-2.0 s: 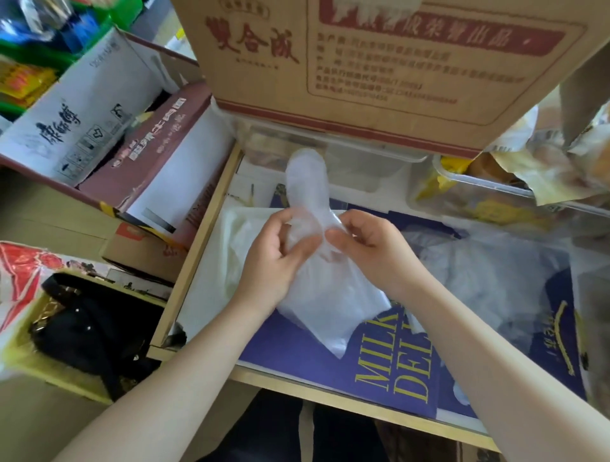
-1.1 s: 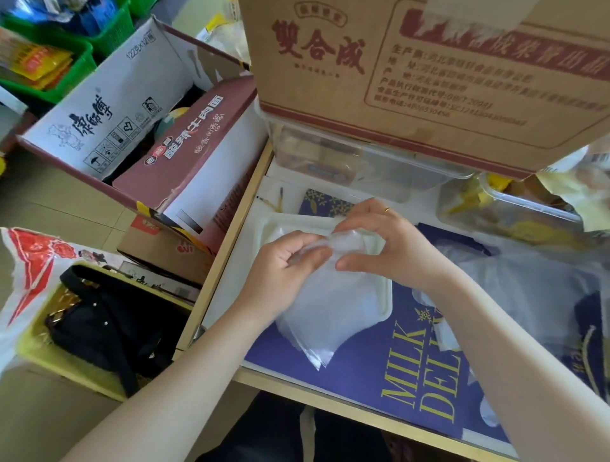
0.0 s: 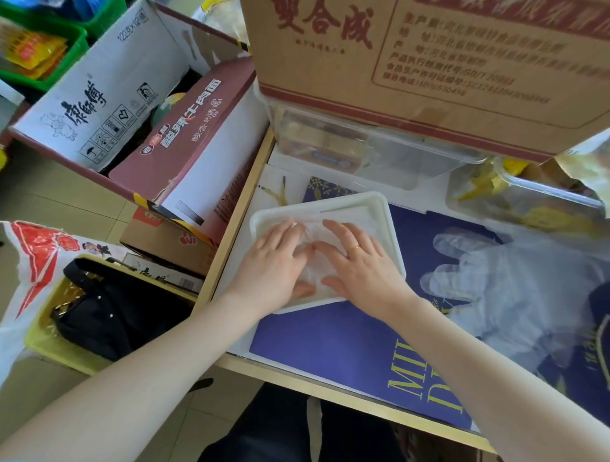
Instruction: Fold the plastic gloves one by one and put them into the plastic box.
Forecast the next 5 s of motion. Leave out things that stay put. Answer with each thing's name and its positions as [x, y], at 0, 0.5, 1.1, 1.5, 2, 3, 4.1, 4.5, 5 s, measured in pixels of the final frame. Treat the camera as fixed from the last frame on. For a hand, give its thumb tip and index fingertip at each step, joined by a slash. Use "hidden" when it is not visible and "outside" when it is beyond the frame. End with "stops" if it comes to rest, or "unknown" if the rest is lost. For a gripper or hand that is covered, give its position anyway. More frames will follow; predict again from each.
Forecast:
clear plastic gloves, small bunch: [319, 252] [327, 256] [337, 253] stops
clear plastic gloves, stack: [515, 293] [515, 293] [515, 293] [513, 300] [558, 340] [537, 343] [478, 348] [543, 370] [590, 384]
left hand: [305, 301]/[297, 259] [296, 306]/[282, 263] [295, 277]/[298, 250] [454, 319]/[442, 317] [543, 291]/[519, 250] [468, 294]/[457, 264] [470, 315]/[447, 312] [528, 330]/[509, 331] [568, 308]/[545, 306]
right hand: [329, 291]/[322, 253] [358, 251]/[334, 209] [384, 274]/[394, 250] [518, 311]/[550, 295] [566, 336]/[571, 338] [593, 286]/[592, 292] [488, 292]/[510, 276] [534, 299]/[539, 301] [596, 313]/[561, 319]

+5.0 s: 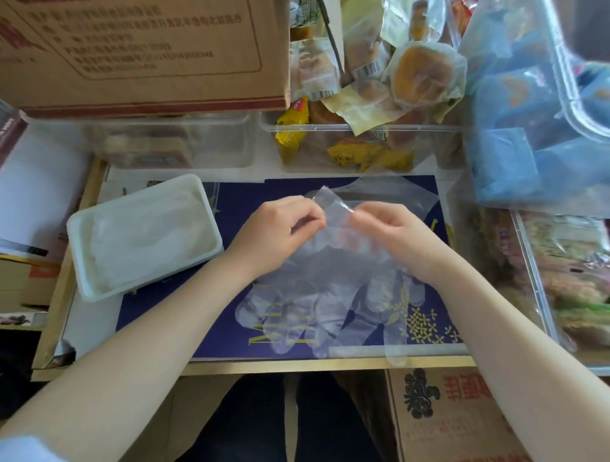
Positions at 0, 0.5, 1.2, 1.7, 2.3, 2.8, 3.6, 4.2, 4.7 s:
clear plastic gloves, stack: [329, 271] [331, 274] [291, 272] [318, 281] [325, 283] [312, 265] [224, 207] [218, 221] [247, 229]
left hand: [323, 218]/[320, 224] [285, 235]/[287, 240] [271, 218]/[275, 228] [309, 246]/[308, 256] [306, 250]/[302, 252] [290, 221]/[281, 227] [226, 151]/[233, 163] [245, 169]/[251, 185] [237, 209]/[236, 219]
right hand: [341, 214]/[342, 231] [341, 217]/[354, 228] [351, 243]/[359, 244] [376, 228]/[379, 224] [371, 220]/[389, 184] [398, 173]/[394, 175] [260, 233]/[253, 236] [268, 167]/[270, 172] [301, 183]/[295, 186]

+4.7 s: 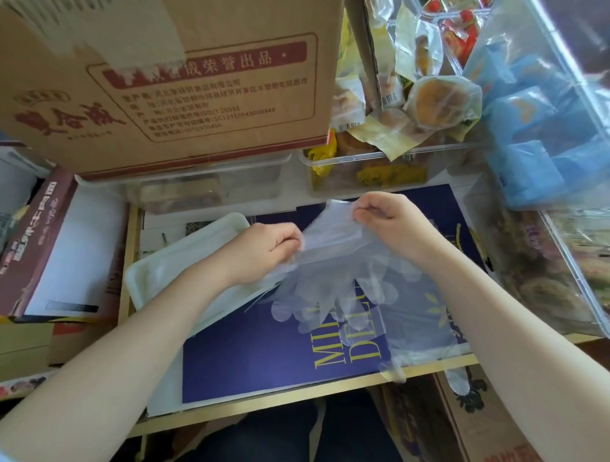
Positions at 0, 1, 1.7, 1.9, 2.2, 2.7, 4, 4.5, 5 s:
clear plastic gloves, stack: [334, 262] [329, 278] [414, 282] [415, 278] [412, 287] [396, 271] [470, 259] [448, 256] [404, 272]
left hand: [298, 241]/[300, 252] [312, 235]/[317, 239] [417, 252]/[400, 255] [410, 240]/[400, 245] [424, 237]/[422, 246] [355, 219]/[353, 229] [452, 242]/[432, 234] [364, 243]/[386, 256] [381, 205]/[391, 219]
right hand: [353, 210]/[350, 214] [388, 265]/[392, 253] [459, 229]/[480, 233] [443, 217]/[436, 218] [423, 198]/[426, 201] [486, 140]/[488, 180] [461, 158]/[471, 157] [449, 206]/[492, 199] [434, 207]/[429, 235]

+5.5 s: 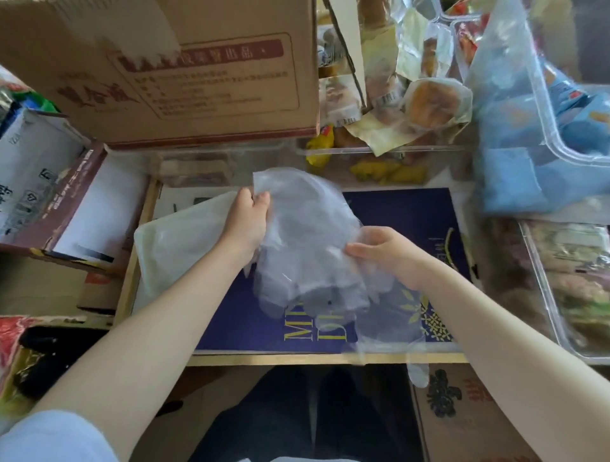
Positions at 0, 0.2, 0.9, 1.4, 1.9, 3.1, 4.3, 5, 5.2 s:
clear plastic gloves, stack: [305, 243] [296, 256] [289, 264] [312, 228] [316, 245] [321, 252] [355, 265] [351, 267] [350, 267]
single clear plastic glove: [391, 324] [391, 324] [385, 303] [394, 259] [341, 255] hidden hidden hidden hidden
left hand: [263, 188]/[264, 202] [262, 193]/[262, 203] [287, 203]/[289, 210] [300, 181]/[306, 185] [322, 195]/[333, 200] [313, 209]/[316, 220] [334, 268]/[332, 256] [334, 263]/[319, 233] [333, 259]/[324, 221]
right hand: [343, 246]/[346, 251] [349, 276]/[352, 279] [382, 258]/[386, 261] [365, 208]/[364, 215] [318, 200]/[327, 196] [307, 193]/[315, 198] [382, 256]/[379, 251] [370, 253]/[376, 251] [370, 256]/[372, 250]

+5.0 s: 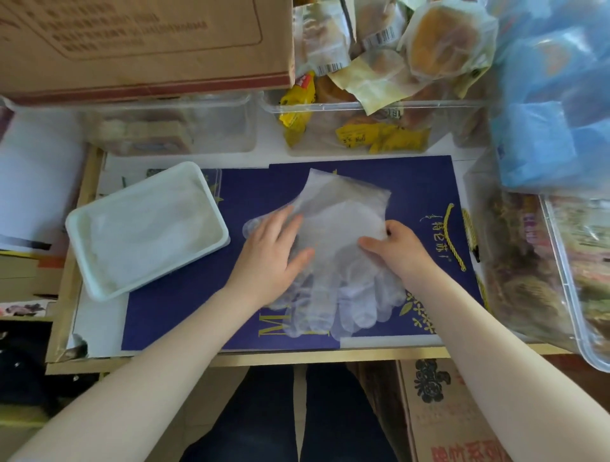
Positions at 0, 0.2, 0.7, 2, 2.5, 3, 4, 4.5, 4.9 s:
clear plastic gloves, stack: [335, 252] [335, 251] [359, 234] [318, 232] [296, 247] [267, 244] [174, 234] [144, 232] [140, 249]
left hand: [314, 250]/[298, 213] [316, 242]/[305, 197] [321, 226]/[322, 206] [299, 207]/[300, 197] [270, 203]/[247, 163] [254, 222]/[237, 172] [151, 215]/[134, 175] [109, 214]/[101, 207] [100, 215]/[78, 199]
right hand: [359, 235]/[366, 232] [358, 238]/[360, 231] [388, 220]/[369, 218] [356, 230]/[366, 230] [310, 204]/[332, 217] [249, 197]/[271, 210] [202, 177]/[178, 174] [142, 209]/[158, 208] [114, 218]/[128, 212]

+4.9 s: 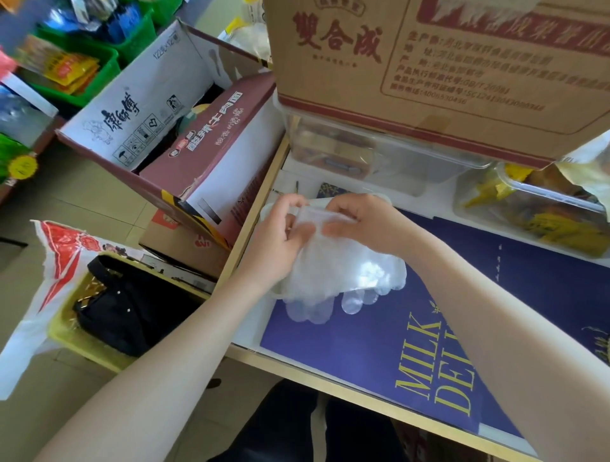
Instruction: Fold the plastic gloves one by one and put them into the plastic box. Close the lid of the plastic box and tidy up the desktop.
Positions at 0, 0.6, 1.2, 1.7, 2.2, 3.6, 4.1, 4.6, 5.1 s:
clear plastic gloves, stack: [335, 265] [330, 251] [333, 246] [321, 254] [326, 266] [356, 286] stops
white plastic box: [329, 248] [330, 244] [332, 240] [315, 258] [316, 268] [354, 282] stops
clear plastic lid: hidden hidden hidden [348, 201] [343, 203] [354, 272] [368, 267] [361, 299] [344, 308]
left hand: [314, 221]/[311, 203] [309, 285]/[291, 256] [328, 268]/[317, 239] [288, 280]/[304, 253] [301, 298]/[307, 264] [285, 249]/[282, 241] [312, 302]/[309, 308] [271, 242]/[292, 258] [277, 281]/[281, 266]
right hand: [320, 227]/[328, 224] [367, 226]/[367, 206] [367, 269]/[348, 244] [388, 231]/[391, 208] [371, 205]/[372, 191] [398, 280]/[427, 249] [455, 274]/[440, 271] [442, 308]/[427, 306] [422, 314]/[416, 316]

